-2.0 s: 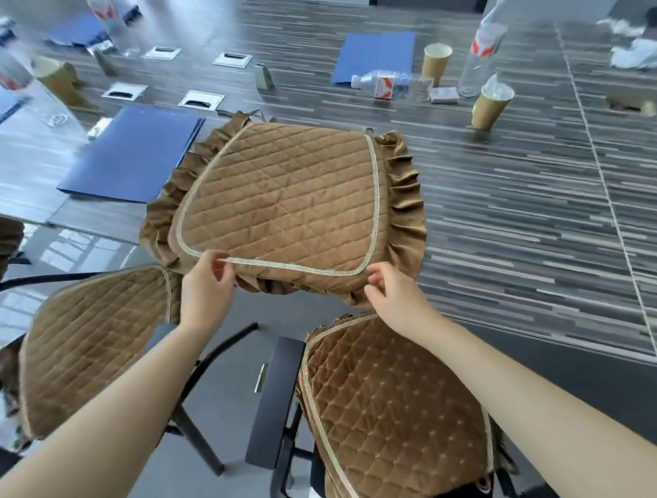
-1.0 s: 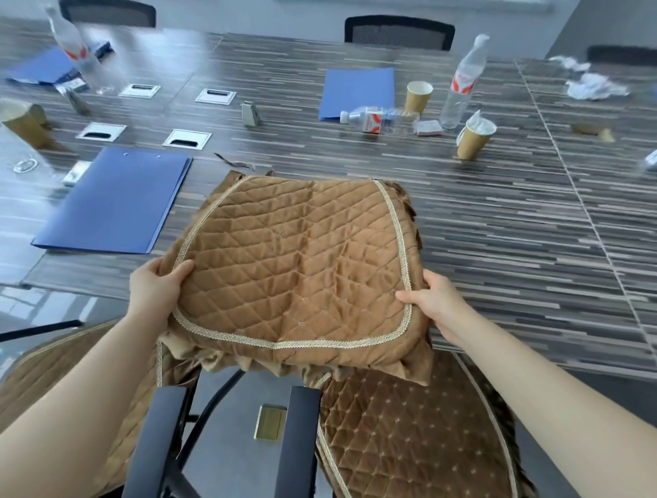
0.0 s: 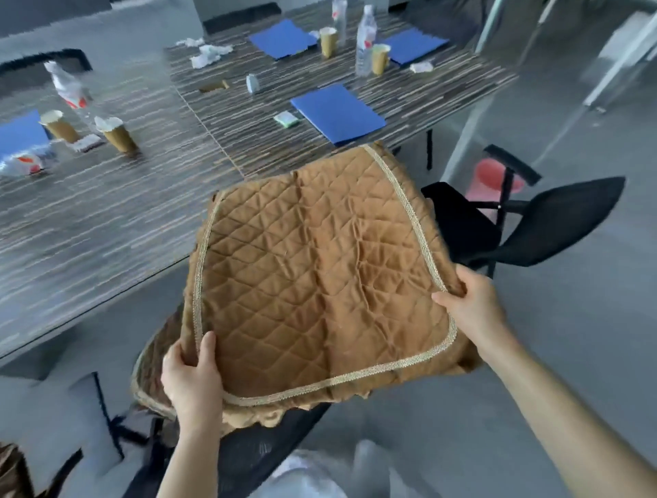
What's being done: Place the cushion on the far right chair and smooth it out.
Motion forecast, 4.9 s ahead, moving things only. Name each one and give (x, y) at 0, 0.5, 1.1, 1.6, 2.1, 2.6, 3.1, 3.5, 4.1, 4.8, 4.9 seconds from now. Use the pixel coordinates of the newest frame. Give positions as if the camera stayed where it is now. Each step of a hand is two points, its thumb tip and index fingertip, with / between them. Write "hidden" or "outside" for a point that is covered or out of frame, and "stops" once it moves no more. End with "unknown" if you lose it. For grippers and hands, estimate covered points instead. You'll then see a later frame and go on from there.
brown quilted ruffled cushion: (323, 282) (535, 245) (605, 140) outside outside (609, 96) (552, 114) (538, 130) (509, 144) (479, 184) (477, 185)
left hand: (205, 332)/(201, 338) (392, 262)/(379, 268) (463, 172)/(447, 172) (534, 157)/(513, 138) (624, 122)/(610, 100) (565, 117)/(571, 110) (558, 87)/(532, 104) (500, 137)/(482, 146) (466, 196)/(463, 196) (459, 236)/(445, 244) (451, 228)/(439, 236)
right hand: (435, 295)/(430, 281) outside outside outside outside (625, 75)/(607, 70) (565, 128)/(556, 123) (554, 120)/(545, 108) (543, 133)/(554, 131) (514, 165)/(516, 161) (505, 166)/(502, 161)

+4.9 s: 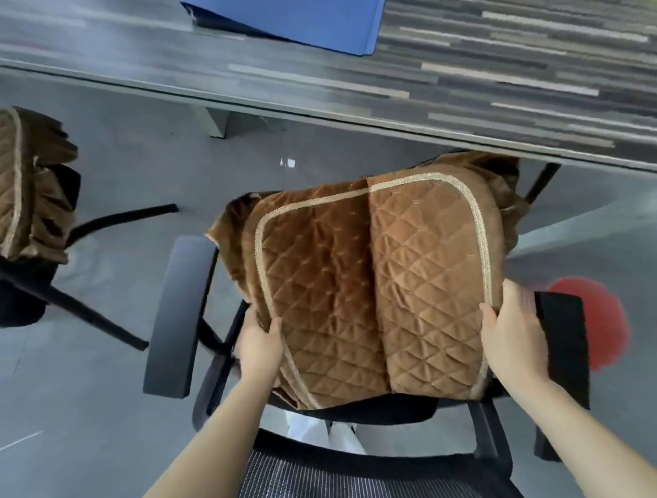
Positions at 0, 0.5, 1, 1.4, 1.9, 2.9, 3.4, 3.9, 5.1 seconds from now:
brown quilted ruffled cushion: (375, 290) (349, 291) (342, 293) (346, 297) (342, 296) (354, 303) (347, 289) (350, 330) (356, 347)
left hand: (276, 314)/(259, 304) (262, 309)/(242, 300) (267, 292)/(235, 282) (288, 313)/(268, 282) (323, 297)/(291, 269) (286, 247)/(251, 230) (268, 259)/(233, 255) (278, 299)/(248, 277) (284, 258)/(261, 250)
right hand: (486, 302)/(495, 288) (436, 274)/(452, 254) (433, 308)/(455, 305) (414, 322)/(435, 293) (372, 315)/(394, 288) (394, 240)/(418, 216) (418, 268)/(452, 247) (436, 335)/(472, 314) (429, 261)/(464, 258)

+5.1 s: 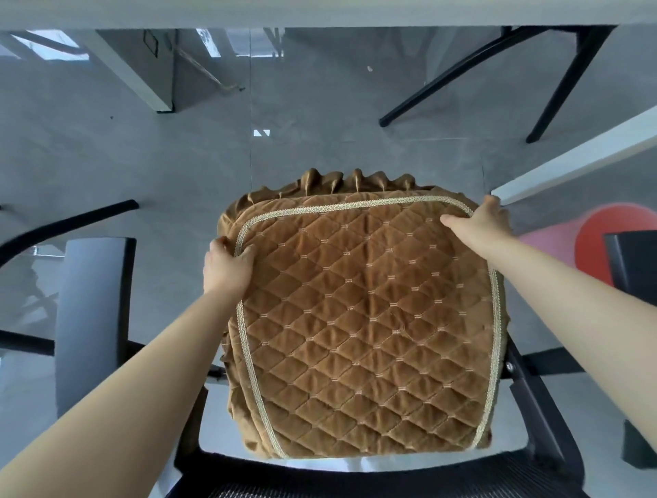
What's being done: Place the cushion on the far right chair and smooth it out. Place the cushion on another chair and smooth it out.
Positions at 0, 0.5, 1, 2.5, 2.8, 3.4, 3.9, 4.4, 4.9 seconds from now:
brown quilted ruffled cushion: (368, 323) (358, 337) (354, 316) (415, 237) (415, 237) (415, 237) (415, 237) (415, 237) hidden
left hand: (252, 243)/(223, 237) (234, 255)/(221, 255) (230, 230)/(218, 230) unknown
right hand: (443, 216)/(488, 203) (451, 247)/(478, 223) (463, 217)/(474, 196) unknown

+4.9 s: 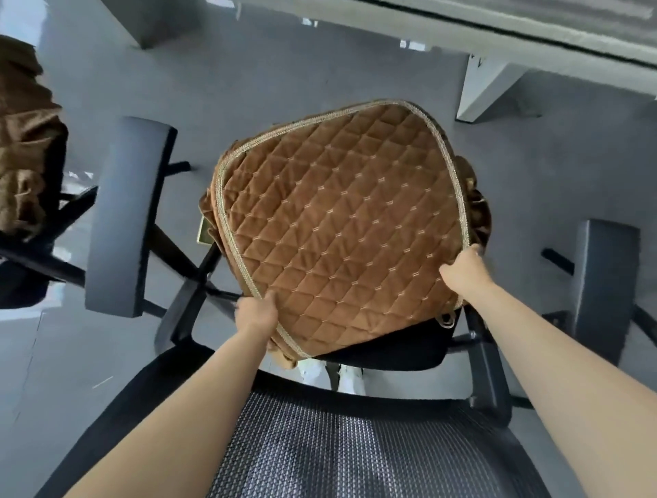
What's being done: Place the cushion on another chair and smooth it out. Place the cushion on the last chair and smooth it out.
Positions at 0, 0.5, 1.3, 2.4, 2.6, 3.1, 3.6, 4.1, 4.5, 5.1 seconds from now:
brown quilted ruffled cushion: (344, 228) (351, 230) (360, 249) (360, 270) (356, 277) (357, 281) (271, 216) stops
left hand: (270, 289)/(241, 303) (249, 237)/(221, 234) (259, 240)/(241, 226) (279, 188)/(257, 179) (272, 201)/(250, 191) (277, 232)/(252, 212) (219, 323)/(219, 291) unknown
right hand: (446, 267)/(476, 256) (447, 286)/(484, 279) (455, 257)/(498, 242) (478, 220)/(501, 217) (467, 229)/(494, 224) (459, 236)/(492, 229) (402, 326)/(425, 291) outside unknown

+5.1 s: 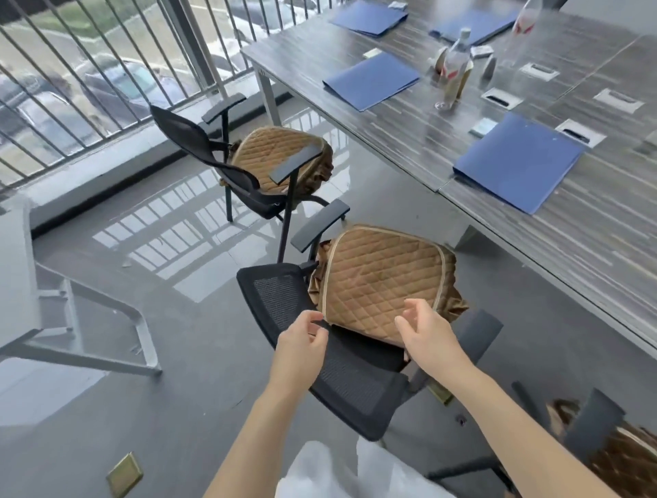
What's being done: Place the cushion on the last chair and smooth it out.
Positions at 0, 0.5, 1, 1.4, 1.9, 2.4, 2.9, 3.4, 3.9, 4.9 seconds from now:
tan quilted ruffled cushion: (384, 283) (384, 283) (384, 283) (379, 278) (381, 286) (378, 302) (377, 302) (374, 316) (374, 314) (375, 303)
left hand: (320, 327)/(325, 316) (332, 270)/(338, 265) (332, 297)/(345, 286) (328, 308)/(354, 278) (335, 315)/(364, 293) (336, 302)/(350, 297) (354, 257)/(345, 245) (358, 268)/(346, 249) (371, 244)/(360, 240) (369, 242)/(368, 237)
right hand: (397, 315)/(404, 299) (388, 269)/(400, 263) (392, 316)/(397, 304) (390, 323)/(400, 285) (410, 334)/(409, 307) (385, 346)/(391, 343) (428, 309)/(451, 321) (423, 341)/(441, 346) (441, 298)/(456, 316) (442, 310)/(457, 318)

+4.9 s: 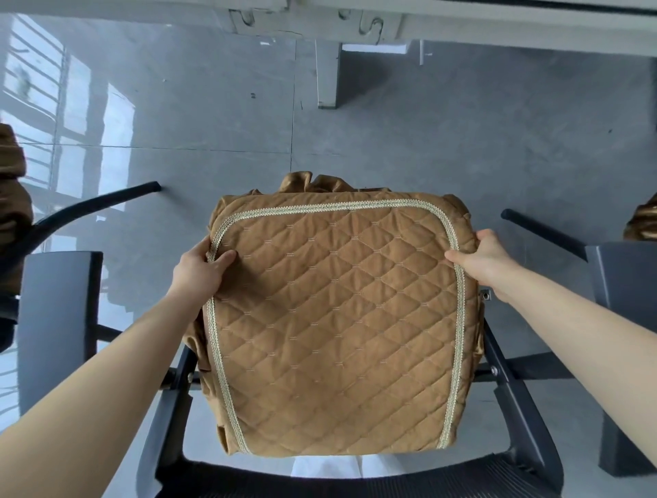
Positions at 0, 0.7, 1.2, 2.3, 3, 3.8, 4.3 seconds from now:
tan quilted ruffled cushion: (337, 327) (339, 301) stops
brown quilted ruffled cushion: (12, 200) (12, 200) (12, 200) (12, 200) (12, 200) outside outside
left hand: (233, 248)/(221, 233) (276, 356)/(264, 310) unknown
right hand: (443, 253)/(468, 242) (446, 335)/(471, 290) outside unknown

